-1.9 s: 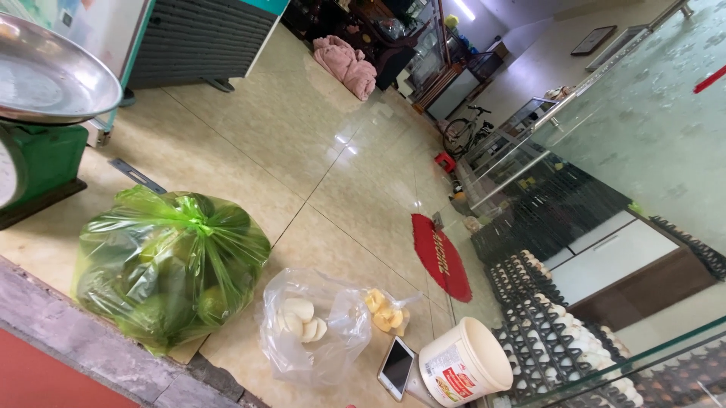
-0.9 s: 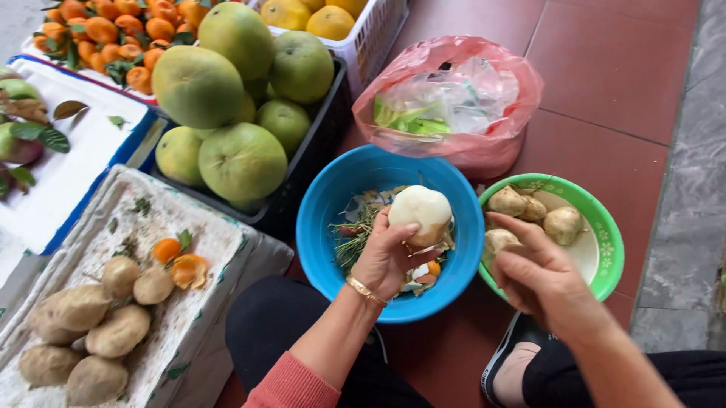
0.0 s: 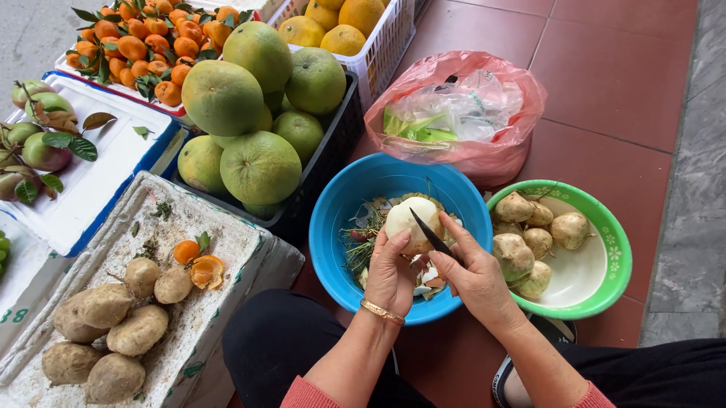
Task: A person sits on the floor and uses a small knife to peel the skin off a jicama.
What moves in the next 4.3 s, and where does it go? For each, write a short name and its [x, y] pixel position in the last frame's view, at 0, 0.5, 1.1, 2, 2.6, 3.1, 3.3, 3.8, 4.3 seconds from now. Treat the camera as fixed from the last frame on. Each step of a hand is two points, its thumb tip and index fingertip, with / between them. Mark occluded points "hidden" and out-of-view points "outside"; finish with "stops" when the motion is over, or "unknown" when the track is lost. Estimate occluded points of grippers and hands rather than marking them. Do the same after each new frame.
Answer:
partly peeled white jicama: [413, 224] [404, 227] [396, 235] [396, 242] [397, 247] [393, 246] [394, 249] [393, 245] [381, 238]
small dark knife: [442, 246] [438, 238] [457, 239] [443, 261] [435, 263] [430, 262] [429, 259] [473, 262] [415, 257]
left hand: [409, 229]/[395, 214] [407, 239]/[387, 225] [382, 241]/[385, 220] [395, 266]/[385, 215] [397, 272]/[385, 225] [397, 271]/[380, 224] [397, 278]/[377, 230] [379, 259]/[378, 224] [389, 260]/[365, 226]
right hand: [436, 255]/[443, 217] [428, 250]/[428, 218] [459, 220]/[444, 209] [442, 250]/[424, 232] [432, 275]/[418, 231] [425, 277]/[413, 239] [430, 268]/[414, 243] [459, 231]/[456, 184] [412, 272]/[406, 232]

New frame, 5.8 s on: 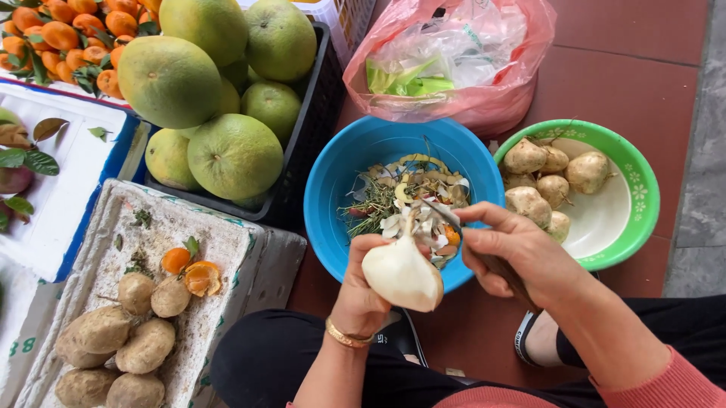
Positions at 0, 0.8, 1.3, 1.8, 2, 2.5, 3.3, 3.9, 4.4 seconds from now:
partly peeled white jicama: [403, 273] [374, 228] [373, 231] [382, 241] [387, 240] [388, 245] [382, 259] [395, 276] [399, 281]
small dark knife: [479, 249] [402, 256] [401, 237] [449, 227] [435, 246] [427, 244] [430, 277] [438, 285] [445, 291]
left hand: [388, 312]/[383, 240] [358, 235]/[369, 213] [367, 243]/[363, 231] [362, 242]/[362, 230] [368, 253]/[367, 222] [375, 263]/[363, 224] [359, 279]/[371, 225] [367, 294]/[385, 236] [375, 308]/[385, 246]
right hand: [472, 233]/[452, 220] [399, 275]/[395, 215] [397, 255]/[392, 213] [448, 214]/[429, 197] [439, 266]/[427, 186] [438, 256]/[417, 231] [434, 297]/[412, 246] [472, 311]/[428, 225] [455, 306]/[424, 272]

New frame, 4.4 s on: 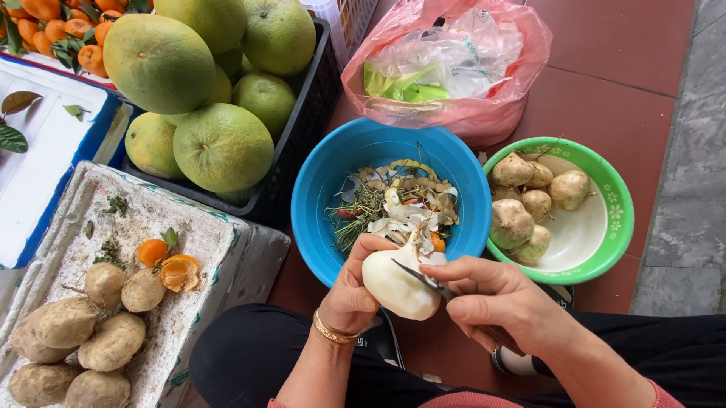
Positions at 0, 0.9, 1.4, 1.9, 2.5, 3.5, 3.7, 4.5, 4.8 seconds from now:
partly peeled white jicama: [400, 282] [421, 278] [430, 284] [397, 248] [398, 245] [390, 240] [390, 240] [395, 246] [393, 249]
small dark knife: [447, 294] [480, 296] [507, 258] [446, 281] [432, 266] [423, 255] [424, 243] [439, 260] [433, 262]
left hand: [377, 307]/[386, 246] [420, 310]/[415, 258] [440, 314]/[416, 270] [407, 271]/[390, 225] [401, 265]/[388, 229] [400, 255]/[379, 224] [402, 256]/[380, 225] [405, 270]/[388, 223] [408, 276]/[390, 227]
right hand: [457, 309]/[427, 274] [485, 289]/[451, 269] [516, 242]/[488, 222] [452, 300]/[426, 246] [433, 287]/[418, 231] [420, 271]/[409, 228] [419, 254]/[411, 228] [441, 278]/[428, 205] [432, 280]/[418, 231]

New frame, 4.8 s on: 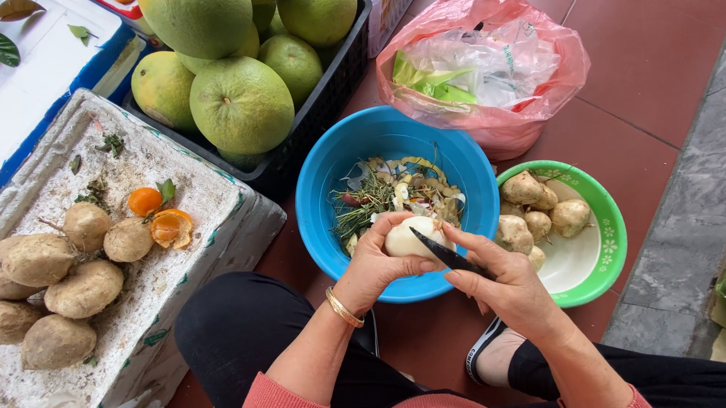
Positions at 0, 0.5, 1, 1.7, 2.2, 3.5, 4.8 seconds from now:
small dark knife: [457, 261] [480, 265] [457, 270] [484, 260] [459, 271] [453, 273] [457, 261]
left hand: [429, 270]/[416, 219] [432, 277]/[422, 223] [433, 275]/[415, 217] [432, 289]/[420, 223] [429, 283]/[418, 225] [430, 277]/[410, 221] [428, 277]/[423, 240]
right hand: [455, 279]/[446, 228] [483, 249]/[468, 236] [456, 287]/[449, 231] [485, 245]/[474, 229] [457, 286]/[447, 231] [456, 290]/[450, 233] [461, 268]/[443, 239]

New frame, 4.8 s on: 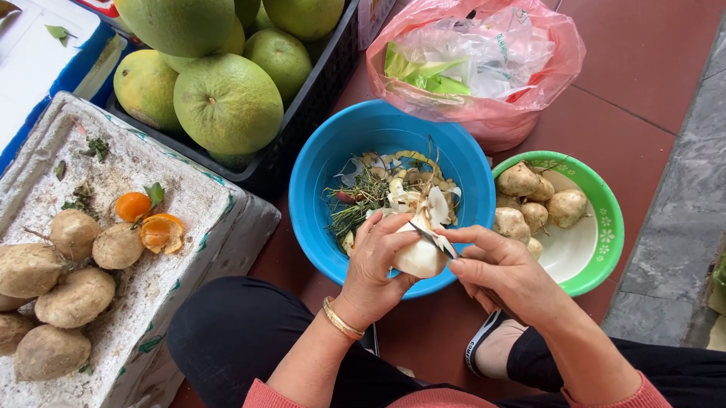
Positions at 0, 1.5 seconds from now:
partly peeled white jicama: [417, 249] [395, 228]
small dark knife: [454, 257] [424, 244]
left hand: [425, 274]/[418, 238] [410, 242]/[391, 209]
right hand: [458, 264]/[439, 236] [420, 265]/[416, 227]

